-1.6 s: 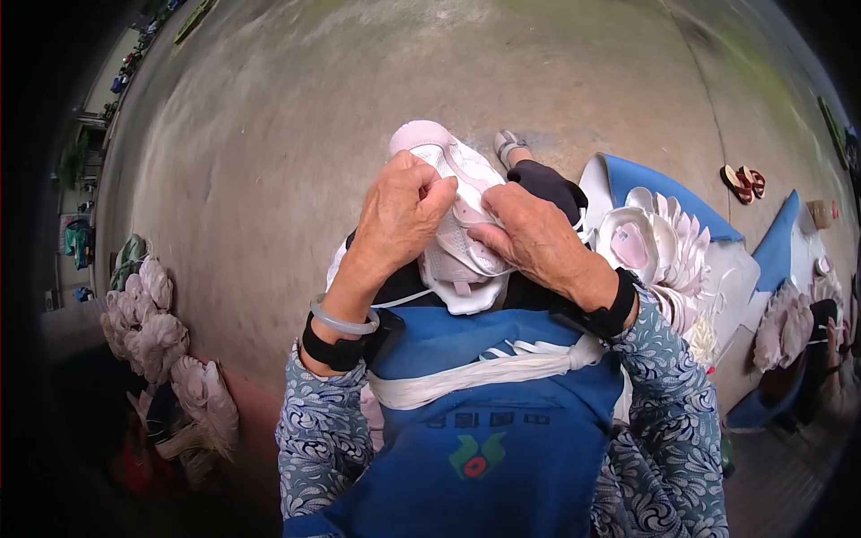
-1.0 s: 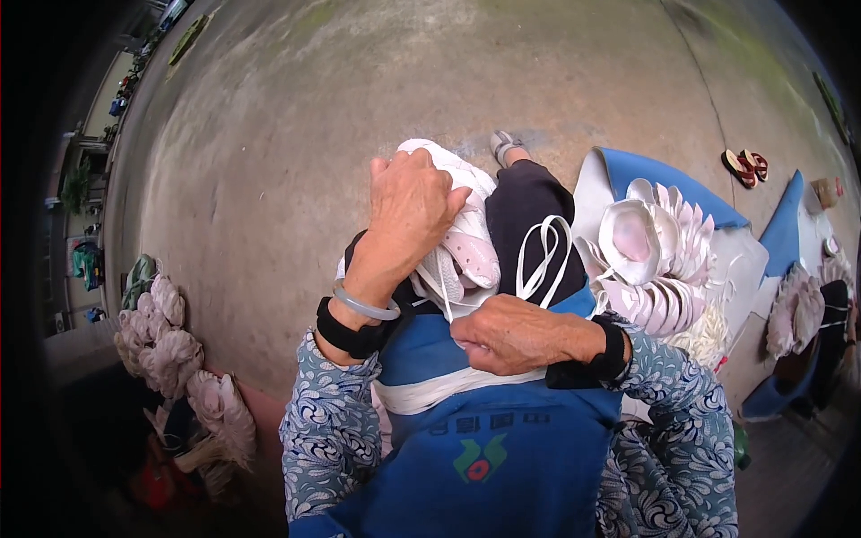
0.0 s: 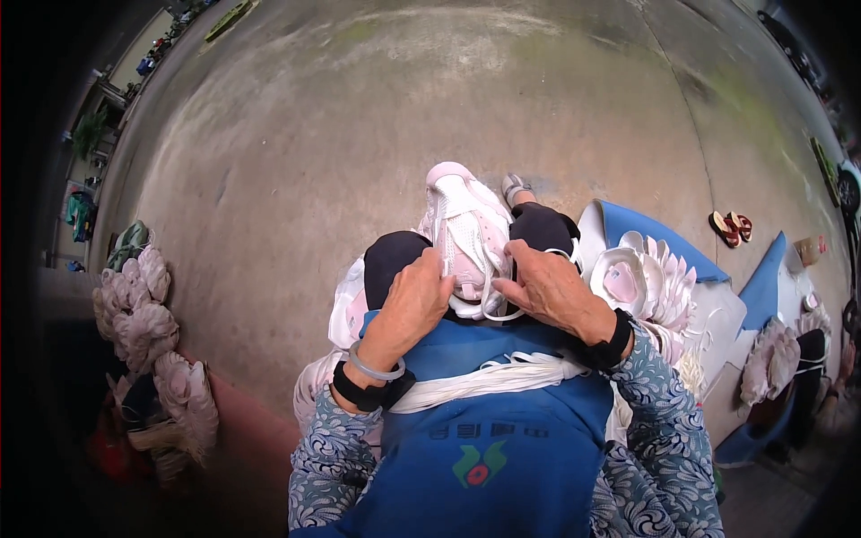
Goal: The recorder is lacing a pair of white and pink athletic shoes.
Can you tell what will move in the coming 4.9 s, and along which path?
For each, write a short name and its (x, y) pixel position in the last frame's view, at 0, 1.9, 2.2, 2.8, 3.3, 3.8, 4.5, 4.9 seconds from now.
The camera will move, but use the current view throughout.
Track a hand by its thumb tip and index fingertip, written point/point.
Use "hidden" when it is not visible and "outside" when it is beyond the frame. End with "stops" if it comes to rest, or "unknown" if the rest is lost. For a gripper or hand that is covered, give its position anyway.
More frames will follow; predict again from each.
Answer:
white shoelace: (482, 262) (403, 249) (479, 320) (502, 302) (460, 244) (457, 230) stops
left hand: (450, 275)/(433, 271) (339, 253)/(352, 276) (477, 350)/(484, 381) (494, 351)/(508, 359) (424, 267)/(439, 278) (209, 354)/(211, 339) (435, 239)/(430, 231) (449, 242)/(440, 242)
right hand: (501, 286)/(519, 265) (618, 232)/(595, 244) (536, 310)/(535, 285) (473, 272)/(469, 275) (496, 277)/(488, 288) (604, 206)/(598, 207) (491, 215)/(496, 219) (483, 240)/(489, 229)

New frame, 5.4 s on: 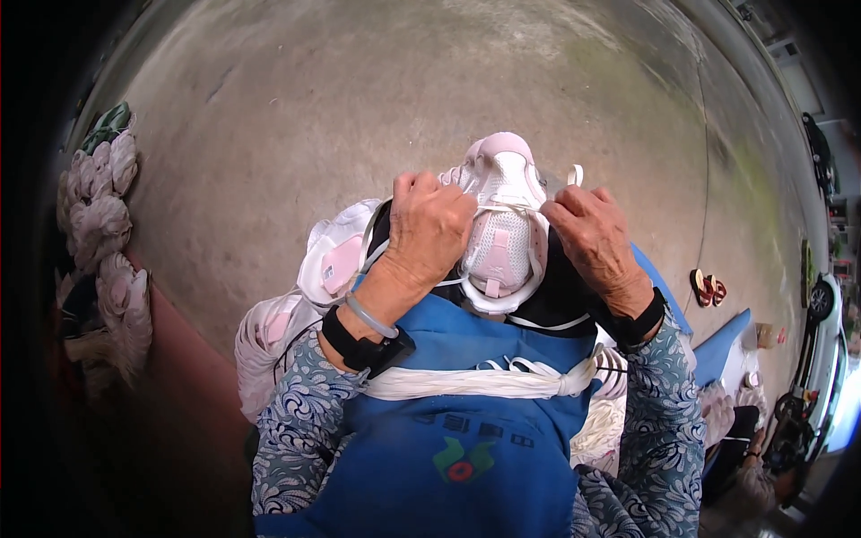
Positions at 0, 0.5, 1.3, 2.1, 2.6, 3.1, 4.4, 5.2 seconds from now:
white shoelace: (507, 208) (527, 211) (516, 206) (520, 205) (518, 206) (514, 205) (509, 203) (519, 207)
left hand: (474, 214)/(468, 212) (489, 225)/(475, 219) (469, 204)/(461, 199) (468, 207)/(468, 197) (470, 194)/(481, 180) (469, 220)/(472, 212) (473, 204)/(468, 200) (488, 199)/(478, 206)
right hand: (558, 224)/(547, 213) (587, 244)/(580, 235) (588, 233)/(587, 222) (561, 328)/(558, 319) (601, 297)/(603, 284) (566, 293)/(564, 281) (547, 217)/(548, 215) (537, 231)/(557, 209)

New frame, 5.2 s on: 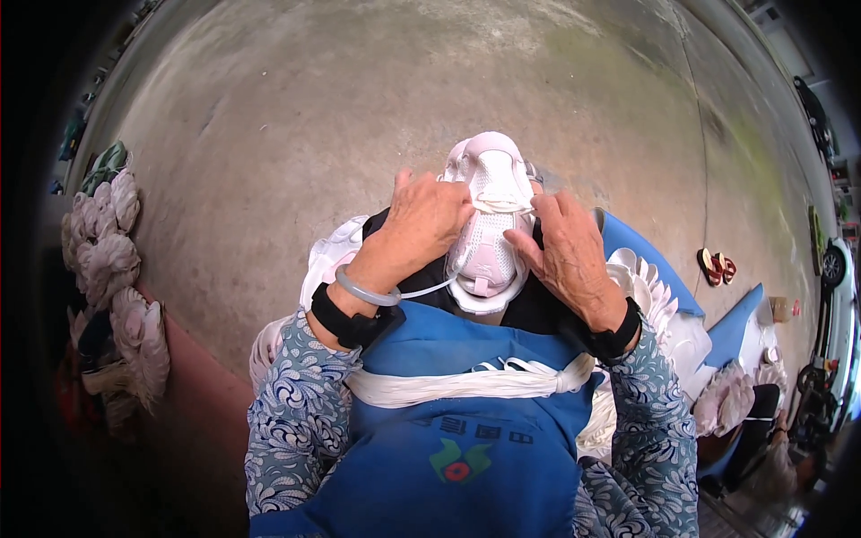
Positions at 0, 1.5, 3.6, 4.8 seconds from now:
white and pink athletic shoe: (490, 222) (491, 209) (517, 208) (489, 222)
white shoelace: (498, 208) (488, 208) (527, 278) (504, 268)
left hand: (466, 205)/(458, 212) (467, 226)/(457, 197) (514, 247)/(535, 271) (482, 221)/(476, 211)
right hand: (518, 231)/(536, 205) (468, 257)/(472, 250) (511, 337)/(501, 346) (504, 282)/(492, 293)

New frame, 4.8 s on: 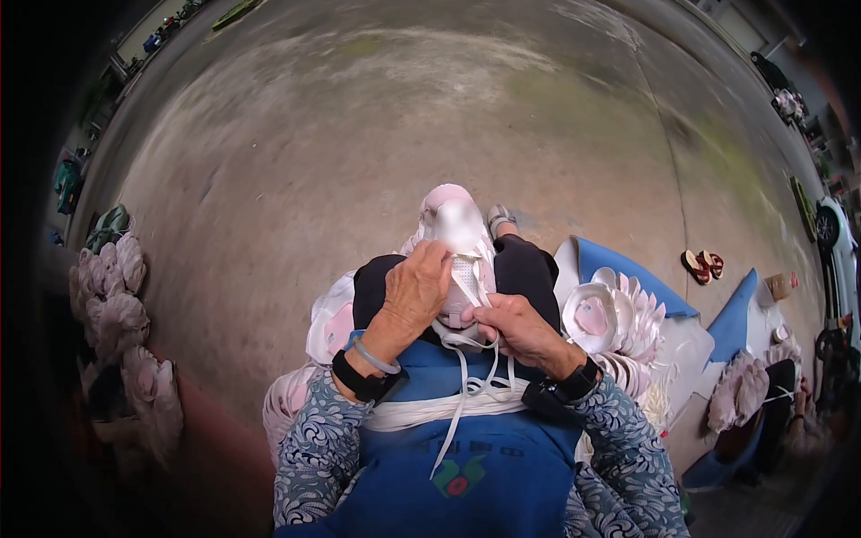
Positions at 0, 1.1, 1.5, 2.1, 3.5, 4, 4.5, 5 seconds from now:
white shoelace: (474, 299) (438, 303) (449, 277) (441, 278) (420, 274) (449, 295) (441, 308) (465, 333)
left hand: (450, 262)/(445, 254) (438, 275)/(442, 297) (450, 286)/(453, 295) (432, 293)/(440, 307) (401, 289)/(402, 301) (439, 319)/(442, 331) (439, 324)/(443, 340) (462, 354)/(464, 371)
right hand: (474, 310)/(466, 321) (436, 341)/(436, 338) (482, 269)/(480, 257) (483, 264)/(487, 257) (469, 258)/(472, 246) (489, 285)/(494, 266) (487, 286)/(490, 256) (466, 289)/(478, 280)

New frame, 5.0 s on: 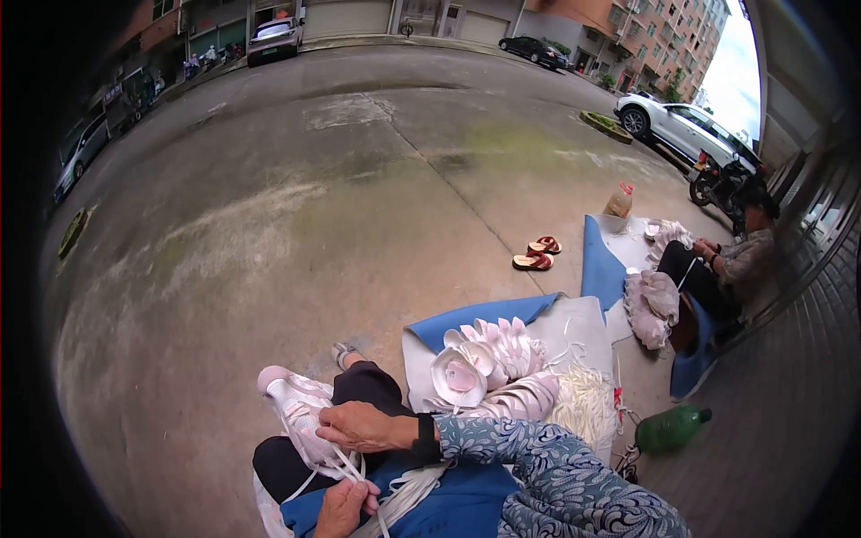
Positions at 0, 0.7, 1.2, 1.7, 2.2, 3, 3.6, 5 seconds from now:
white shoelace: (347, 465) (331, 463) (314, 466) (324, 452) (307, 426) (302, 427) (300, 425) (306, 420)
left hand: (355, 481)/(370, 491) (317, 447)/(337, 441) (310, 454)/(327, 453) (331, 457)/(345, 462) (299, 472)/(316, 483) unknown
right hand: (322, 436)/(329, 424) (344, 490)/(352, 498) (353, 517)/(365, 511) (342, 456)/(335, 449) (322, 421)/(330, 436) (383, 351)/(385, 351) (399, 459)/(392, 457) (349, 417)/(350, 412)

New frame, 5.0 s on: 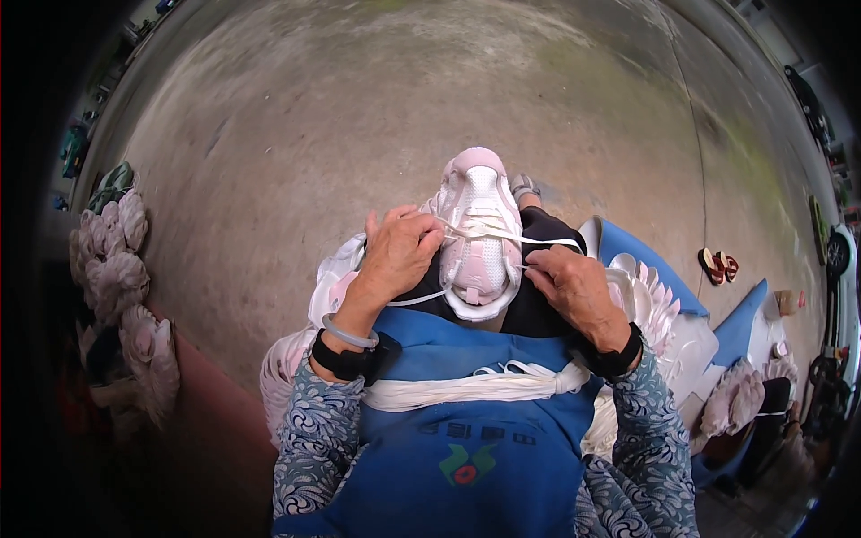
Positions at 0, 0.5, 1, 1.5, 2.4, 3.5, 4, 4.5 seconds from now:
white shoelace: (482, 233) (483, 232) (484, 231) (482, 231) (484, 224) (484, 220) (476, 271) (506, 284)
left hand: (440, 236)/(438, 235) (443, 236)/(438, 238) (449, 236)/(444, 236) (452, 235)/(447, 231) (447, 252)/(448, 222) (463, 242)/(463, 239) (549, 412)/(555, 408) (580, 450)/(584, 444)
right hand: (534, 268)/(537, 264) (522, 246)/(526, 245) (524, 244)/(528, 240) (516, 238)/(523, 239) (519, 252)/(528, 244) (494, 255)/(498, 247) (503, 323)/(501, 319) (570, 333)/(556, 347)

